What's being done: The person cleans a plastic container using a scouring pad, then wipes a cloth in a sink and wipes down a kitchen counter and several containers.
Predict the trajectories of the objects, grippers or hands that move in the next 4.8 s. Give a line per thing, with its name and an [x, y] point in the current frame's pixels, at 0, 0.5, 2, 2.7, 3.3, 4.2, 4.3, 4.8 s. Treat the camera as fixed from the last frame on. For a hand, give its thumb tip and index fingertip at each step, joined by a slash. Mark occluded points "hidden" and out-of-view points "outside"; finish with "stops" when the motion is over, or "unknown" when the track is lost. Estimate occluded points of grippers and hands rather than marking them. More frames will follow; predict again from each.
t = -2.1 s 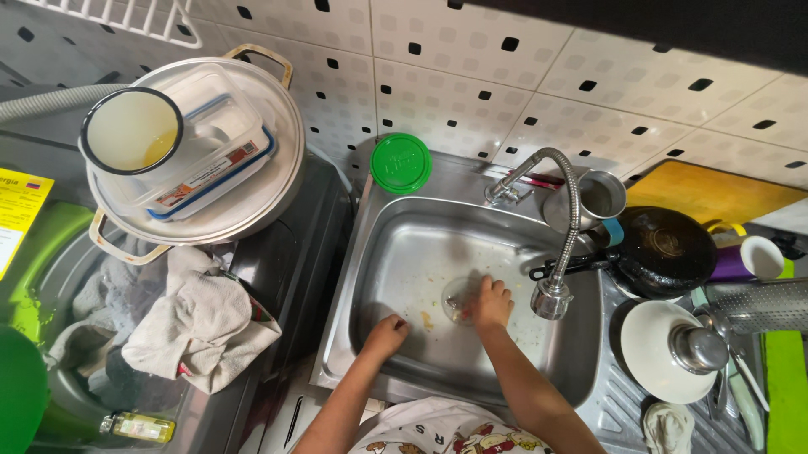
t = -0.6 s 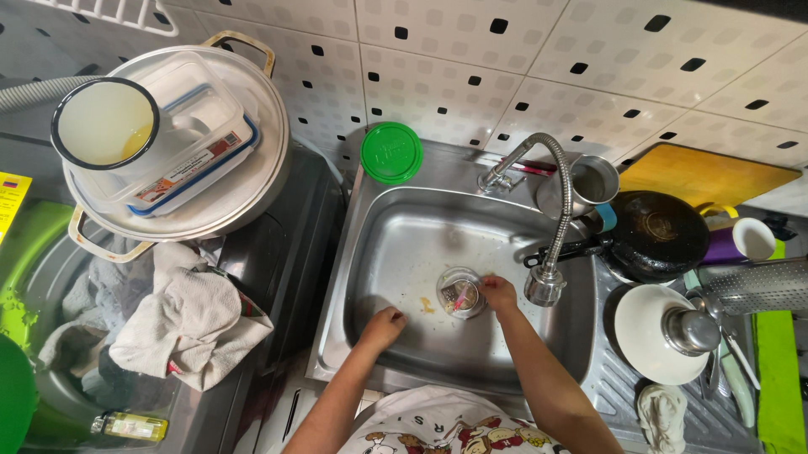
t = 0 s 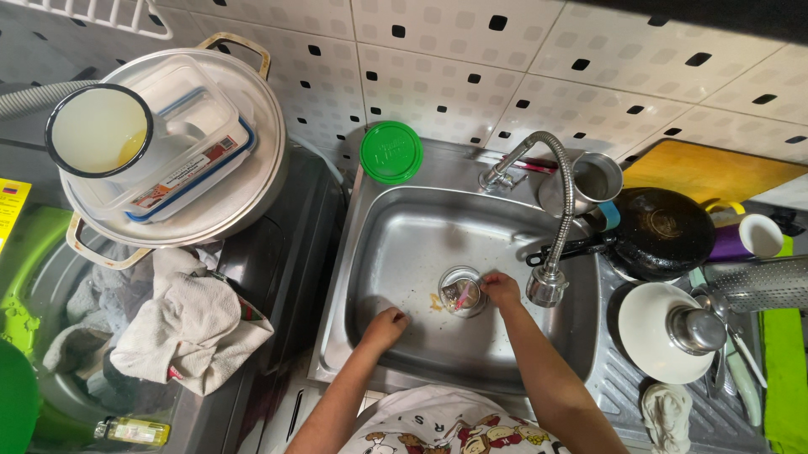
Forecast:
round metal sink strainer: [461, 291] [461, 291] [422, 304] [403, 308] [405, 306] [410, 307] [411, 310] [419, 316]
left hand: [409, 318]/[405, 316] [409, 318]/[407, 315] [403, 293]/[402, 297] [386, 292]/[387, 292] [389, 290]/[390, 290] [396, 293]/[396, 294] [397, 293]/[396, 295] [415, 309]/[404, 302]
right hand: [480, 283]/[484, 278] [482, 283]/[486, 278] [445, 308]/[449, 298] [460, 295]/[455, 291] [449, 290]/[442, 278] [431, 312]/[430, 293] [429, 305]/[432, 297] [430, 321]/[437, 307]

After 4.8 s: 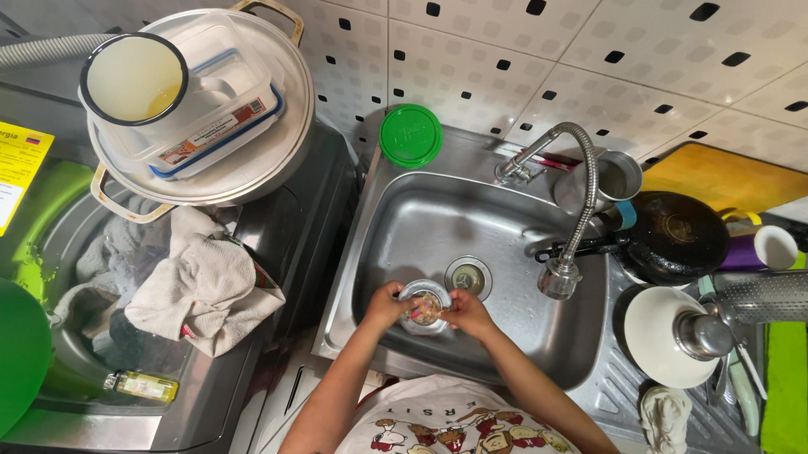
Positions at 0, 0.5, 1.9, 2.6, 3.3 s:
round metal sink strainer: [424, 306] [428, 299] [449, 310] [426, 316] [429, 311]
left hand: [420, 299]/[410, 292] [419, 282]/[418, 283] [422, 287]/[419, 292] [416, 305]/[415, 303] [420, 301]/[418, 299]
right hand: [435, 312]/[442, 299] [443, 308]/[447, 302] [463, 317]/[466, 313] [472, 267]/[477, 256] [444, 312]/[441, 303]

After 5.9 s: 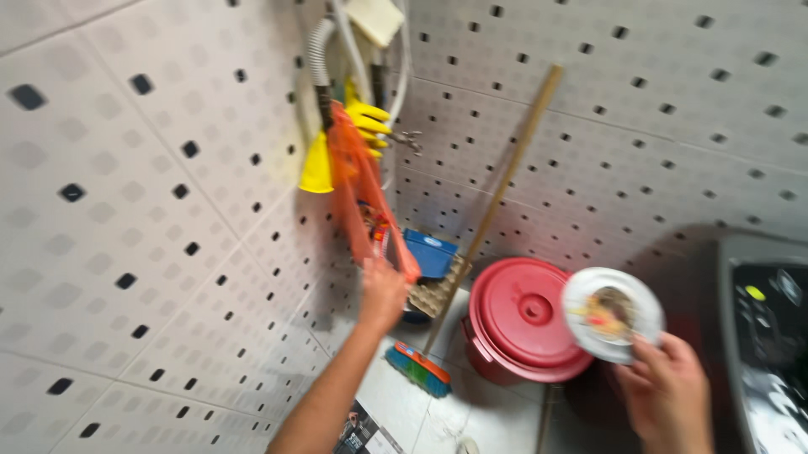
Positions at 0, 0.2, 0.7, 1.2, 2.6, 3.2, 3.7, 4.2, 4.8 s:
round metal sink strainer: [612, 314] [475, 249] [420, 246] [421, 237] [532, 309] outside outside outside outside
orange plastic bag: [367, 204] [391, 204] [404, 221] [413, 213] [408, 210] hidden hidden hidden hidden
left hand: [410, 286]/[399, 284] [432, 298]/[434, 302] [467, 302]/[477, 283] [466, 302]/[474, 281] [431, 306]/[423, 291] [604, 451]/[610, 440] outside outside outside
right hand: [639, 344]/[645, 344] [498, 263]/[501, 260] [434, 242]/[433, 242] [441, 240]/[438, 241] [552, 335]/[557, 334] outside outside outside outside

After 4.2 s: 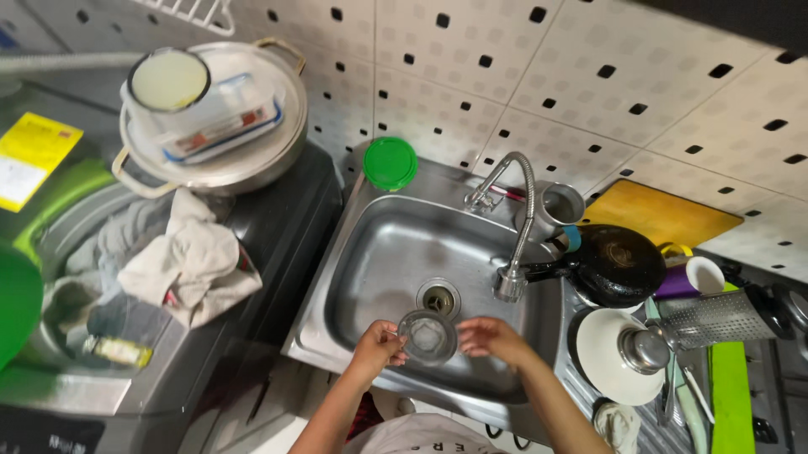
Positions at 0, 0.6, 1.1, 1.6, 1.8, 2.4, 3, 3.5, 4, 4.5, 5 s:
round metal sink strainer: [427, 337] [360, 327] [359, 333] [353, 333] [355, 335] [358, 342] [365, 345] [410, 316] [412, 313] [412, 313] [426, 332]
flexible metal faucet spout: [530, 202] [530, 202] [507, 196] [480, 192] [488, 188] [501, 209] [487, 208] [495, 202] [491, 201] [497, 209] [497, 209]
left hand: [404, 340]/[395, 333] [343, 326]/[334, 320] [341, 333]/[333, 329] [335, 335]/[326, 331] [337, 339]/[328, 334] [339, 345]/[331, 340] [349, 346]/[340, 341] [414, 327]/[417, 328] [394, 345]/[394, 343] [388, 327]/[388, 327] [374, 327]/[374, 327]
right hand: [470, 332]/[464, 326] [472, 216]/[471, 215] [491, 281]/[484, 273] [426, 247]/[428, 235] [456, 245]/[460, 235] [495, 271]/[497, 267] [442, 269]/[443, 262] [448, 266]/[448, 260] [439, 262]/[440, 255] [428, 328]/[440, 305] [428, 343]/[424, 326]

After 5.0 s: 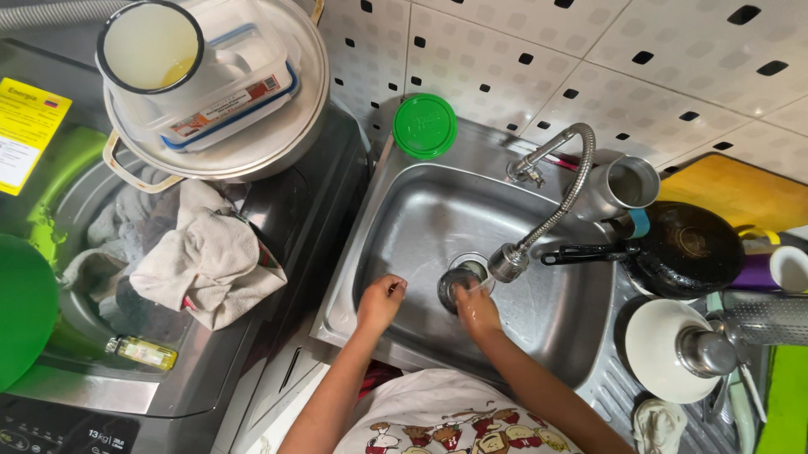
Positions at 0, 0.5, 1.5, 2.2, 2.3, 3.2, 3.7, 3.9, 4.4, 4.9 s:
round metal sink strainer: [457, 290] [466, 276] [438, 300] [467, 285] [468, 280] [487, 274] stops
small white dishcloth: [659, 428] [659, 428] [659, 428] [659, 428] [659, 428] [686, 430] [561, 372] [511, 316] [487, 292] [502, 296]
left hand: [405, 285]/[405, 284] [406, 289]/[404, 287] [406, 285]/[404, 284] [407, 285]/[405, 283] [407, 286]/[405, 283] [499, 273]/[497, 265] [496, 284]/[485, 285] [510, 281]/[491, 281] [482, 279]/[485, 280] [483, 257]/[488, 255]
right hand: [458, 301]/[455, 283] [468, 293]/[461, 273] [457, 264]/[453, 249] [478, 287]/[477, 277] [484, 287]/[482, 280] [657, 435]/[682, 433] [555, 368]/[564, 358] [523, 313]/[515, 313] [517, 272]/[517, 265] [526, 303]/[533, 286]

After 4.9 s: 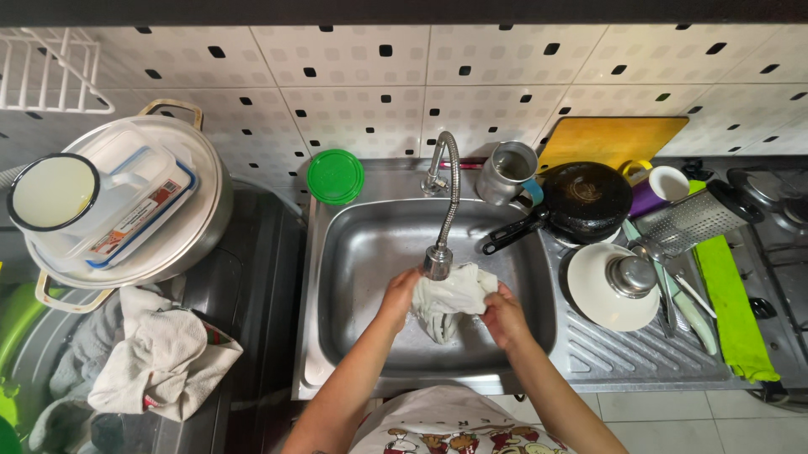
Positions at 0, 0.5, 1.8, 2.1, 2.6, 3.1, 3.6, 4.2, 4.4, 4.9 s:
small white dishcloth: [451, 299] [462, 314] [448, 320] [445, 322] [450, 318] [442, 315] [416, 312] [442, 313] stops
left hand: [420, 271]/[427, 268] [436, 291]/[426, 267] [426, 289]/[408, 269] [441, 307]/[451, 288] [436, 290]/[432, 274] [422, 288]/[417, 276] [400, 271]/[398, 267] [405, 285]/[399, 285] [408, 289]/[402, 292] [398, 289]/[397, 294]
right hand: [483, 298]/[484, 282] [487, 315]/[484, 285] [490, 321]/[500, 295] [467, 341]/[471, 320] [438, 201]/[442, 182] [438, 185]/[440, 185] [423, 285]/[427, 282] [455, 245]/[447, 241] [450, 249]/[449, 247] [436, 193]/[438, 180]

